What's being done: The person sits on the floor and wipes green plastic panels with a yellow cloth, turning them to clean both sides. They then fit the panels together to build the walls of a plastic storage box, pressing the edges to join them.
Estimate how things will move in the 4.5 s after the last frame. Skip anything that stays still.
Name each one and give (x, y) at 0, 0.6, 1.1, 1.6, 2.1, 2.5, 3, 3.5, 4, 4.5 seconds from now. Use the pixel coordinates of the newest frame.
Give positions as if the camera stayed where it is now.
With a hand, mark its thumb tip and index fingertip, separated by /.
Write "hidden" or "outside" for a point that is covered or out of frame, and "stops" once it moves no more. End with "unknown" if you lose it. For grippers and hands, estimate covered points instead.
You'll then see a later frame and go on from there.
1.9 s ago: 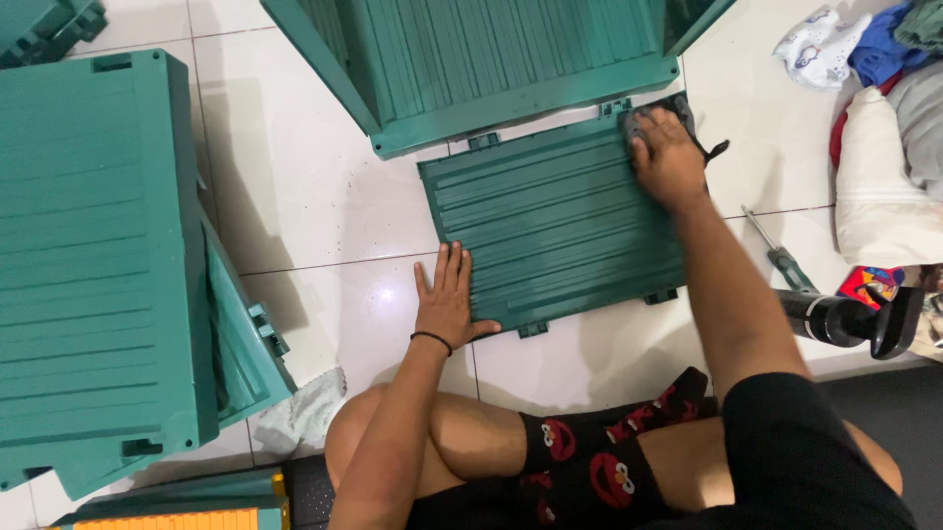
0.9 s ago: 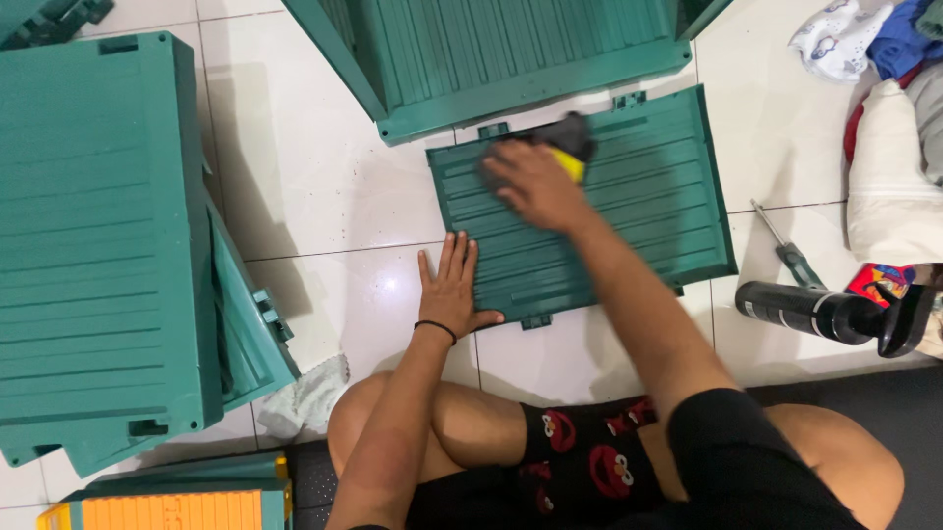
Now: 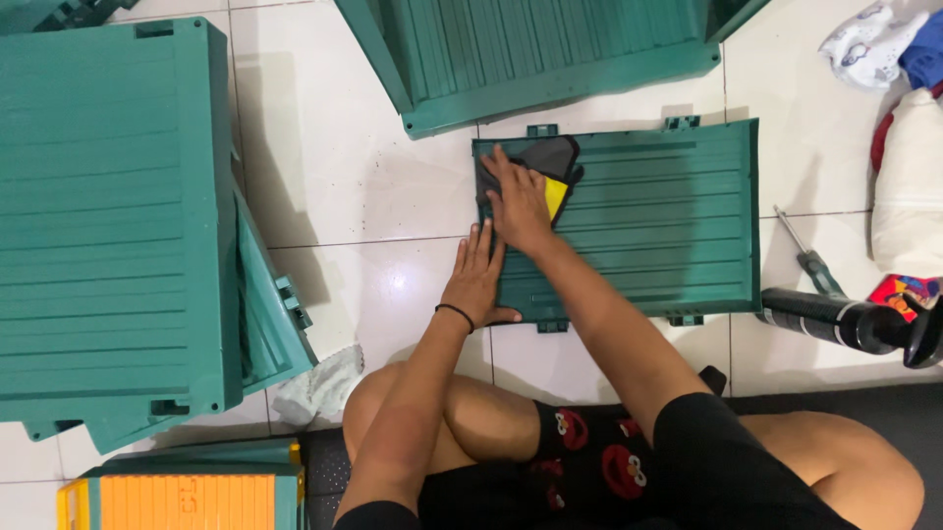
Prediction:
green ribbed plastic panel: (619, 222) (618, 222) (603, 230) (594, 272) (580, 258) (574, 260) (567, 256) (568, 246) (562, 244) (553, 228)
yellow and gray cloth: (536, 177) (540, 199) (556, 237) (523, 336) (688, 344) (697, 348) (614, 237) (655, 202) (712, 185) (683, 354)
left hand: (517, 320)/(498, 233) (520, 321)/(493, 228) (485, 228)/(479, 196) (495, 237)/(489, 199) (482, 231)/(471, 194) (484, 233)/(471, 195) (544, 269)/(516, 213) (545, 270)/(521, 215) (545, 263)/(525, 213) (545, 220)/(518, 170)
right hand: (489, 193)/(492, 149) (500, 219)/(487, 208) (491, 247)/(481, 232) (478, 361)/(466, 353) (665, 348)/(654, 347) (685, 321)/(679, 314) (580, 221)/(569, 202) (583, 161)/(626, 137) (660, 174)/(654, 157) (670, 306)/(681, 294)

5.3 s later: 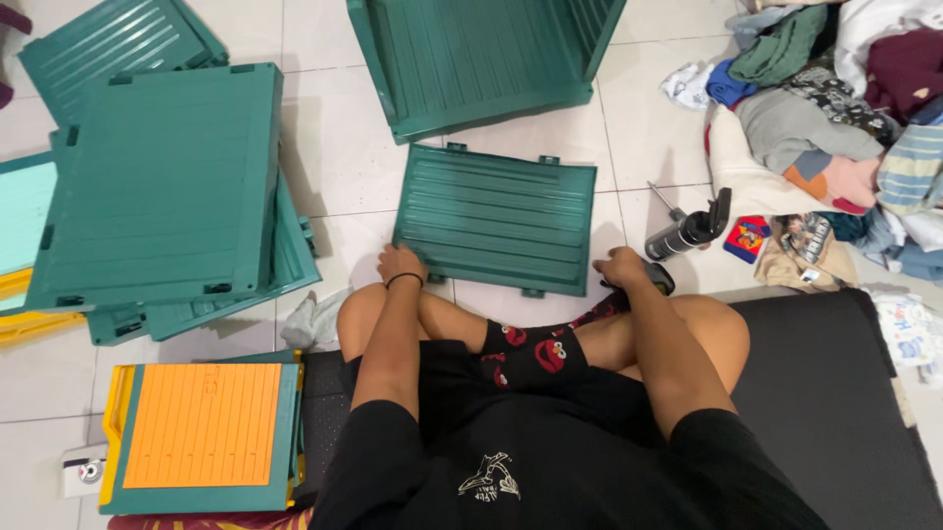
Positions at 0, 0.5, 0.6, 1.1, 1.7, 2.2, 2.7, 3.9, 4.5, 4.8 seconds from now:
green ribbed plastic panel: (495, 218) (498, 218) (501, 208) (537, 183) (558, 145) (558, 161) (524, 164) (485, 174) (490, 172) (482, 176)
yellow and gray cloth: (648, 278) (655, 280) (655, 280) (655, 280) (655, 280) (655, 280) (649, 288) (569, 212) (536, 210) (568, 181)
left hand: (413, 252)/(401, 245) (409, 246)/(399, 253) (403, 224)/(400, 233) (483, 295)/(484, 292) (458, 254)/(447, 238) (441, 267)/(427, 255) (453, 237)/(449, 236) (441, 233)/(438, 231) stops
right hand: (585, 259)/(608, 247) (572, 263)/(590, 256) (590, 244)/(601, 239) (568, 237)/(599, 210) (598, 231)/(627, 189) (607, 213)/(601, 207) (589, 282)/(603, 260) (605, 203)/(605, 196) (536, 248)/(524, 240) (566, 220)/(552, 206)

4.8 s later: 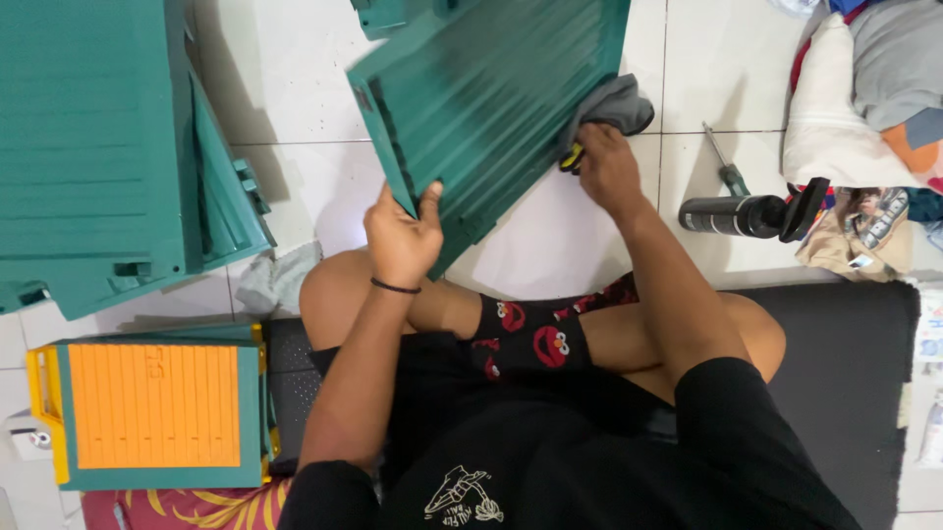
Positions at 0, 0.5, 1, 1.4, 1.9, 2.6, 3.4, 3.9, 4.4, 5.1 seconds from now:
green ribbed plastic panel: (489, 106) (452, 135) (495, 114) (531, 100) (542, 102) (554, 104) (554, 107) (548, 105) (555, 106) (556, 111)
yellow and gray cloth: (604, 121) (555, 166) (517, 200) (505, 206) (528, 212) (584, 216) (570, 192) (567, 194) (556, 207) (554, 208)
left hand: (435, 185)/(422, 174) (397, 195)/(376, 181) (423, 177)/(402, 169) (445, 158)/(422, 147) (457, 165)/(437, 155) (469, 170)/(450, 162) (469, 170)/(449, 164) (468, 173)/(448, 169) (477, 174)/(455, 162) (476, 167)/(453, 160)
right hand: (587, 152)/(573, 133) (552, 183)/(537, 166) (529, 218)/(512, 199) (468, 269)/(465, 260) (517, 231)/(514, 212) (629, 199)/(624, 185) (561, 213)/(544, 194) (555, 211)/(535, 195) (538, 225)/(523, 207) (540, 228)/(523, 203)

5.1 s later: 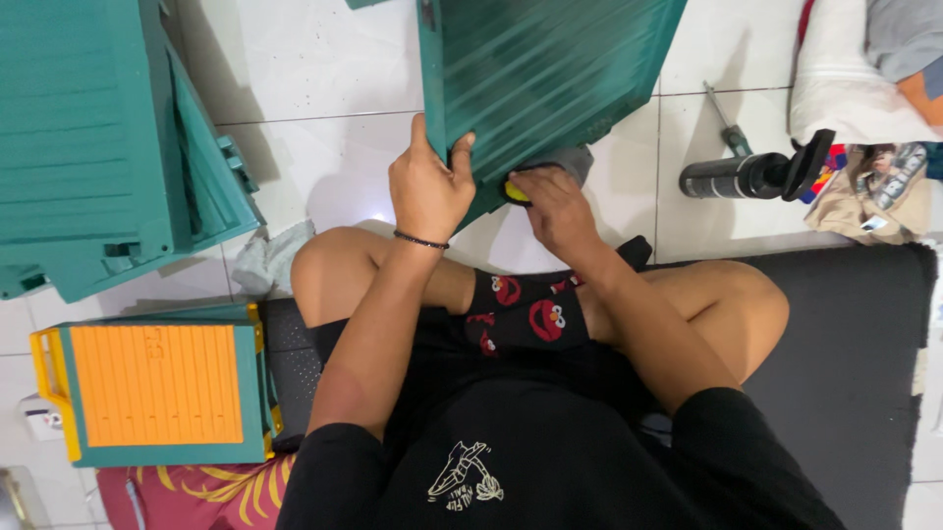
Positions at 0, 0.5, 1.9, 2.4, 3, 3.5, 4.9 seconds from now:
green ribbed plastic panel: (545, 74) (551, 69) (561, 64) (572, 68) (562, 70) (557, 72) (521, 76)
yellow and gray cloth: (545, 175) (548, 176) (532, 190) (530, 191) (518, 198) (509, 197) (576, 156)
left hand: (465, 136)/(441, 131) (467, 137)/(443, 129) (480, 134)/(452, 119) (491, 138)/(463, 119) (483, 134)/(456, 127) (476, 131)/(448, 121) (446, 140)/(415, 129)
right hand: (537, 201)/(518, 175) (545, 197)/(536, 156) (518, 214)/(523, 186) (519, 210)/(523, 184) (491, 233)/(481, 219) (488, 233)/(480, 218) (596, 146)/(581, 132)

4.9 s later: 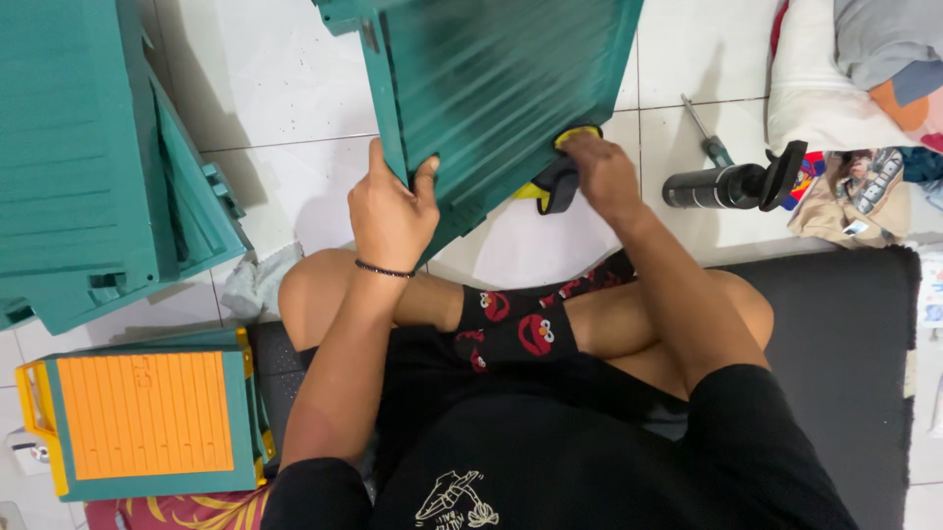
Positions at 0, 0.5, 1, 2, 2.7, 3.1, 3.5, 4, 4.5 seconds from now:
green ribbed plastic panel: (501, 96) (513, 93) (468, 123) (477, 132) (484, 123) (471, 122) (467, 135) (467, 111) (421, 77)
yellow and gray cloth: (561, 169) (556, 178) (552, 187) (556, 196) (539, 203) (554, 199) (572, 178) (552, 192) (574, 234)
left hand: (429, 161)/(398, 150) (433, 164)/(404, 160) (402, 195)/(363, 187) (408, 199)/(370, 194) (405, 194)/(371, 198) (391, 192)/(354, 192) (401, 200)/(361, 197) (391, 174)/(357, 173) (334, 128)/(305, 120)
right hand: (581, 160)/(566, 146) (567, 167)/(556, 160) (557, 178)/(538, 166) (561, 184)/(537, 171) (537, 217)/(516, 206) (559, 201)/(542, 188) (588, 172)/(585, 143) (528, 207)/(517, 191) (624, 187)/(625, 170)

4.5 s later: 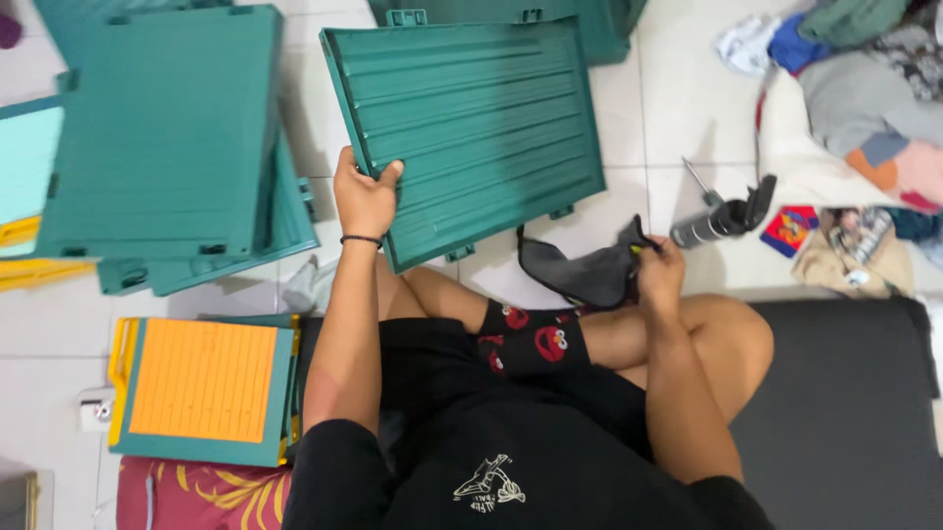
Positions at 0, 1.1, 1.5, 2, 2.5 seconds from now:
green ribbed plastic panel: (469, 132) (632, 143) (756, 144) (730, 129) (728, 117)
yellow and gray cloth: (589, 269) (568, 253) stops
partly assembled green storage box: (575, 18) (575, 18) outside (486, 8) (458, 104)
left hand: (397, 165)/(377, 157) (400, 68)/(362, 40) (407, 2)/outside (417, 65)/(387, 37) (377, 170)/(347, 147)
right hand: (640, 244)/(640, 230) (743, 213)/(759, 204) (833, 282)/(855, 261) (814, 267)/(827, 251) (824, 269)/(832, 248)

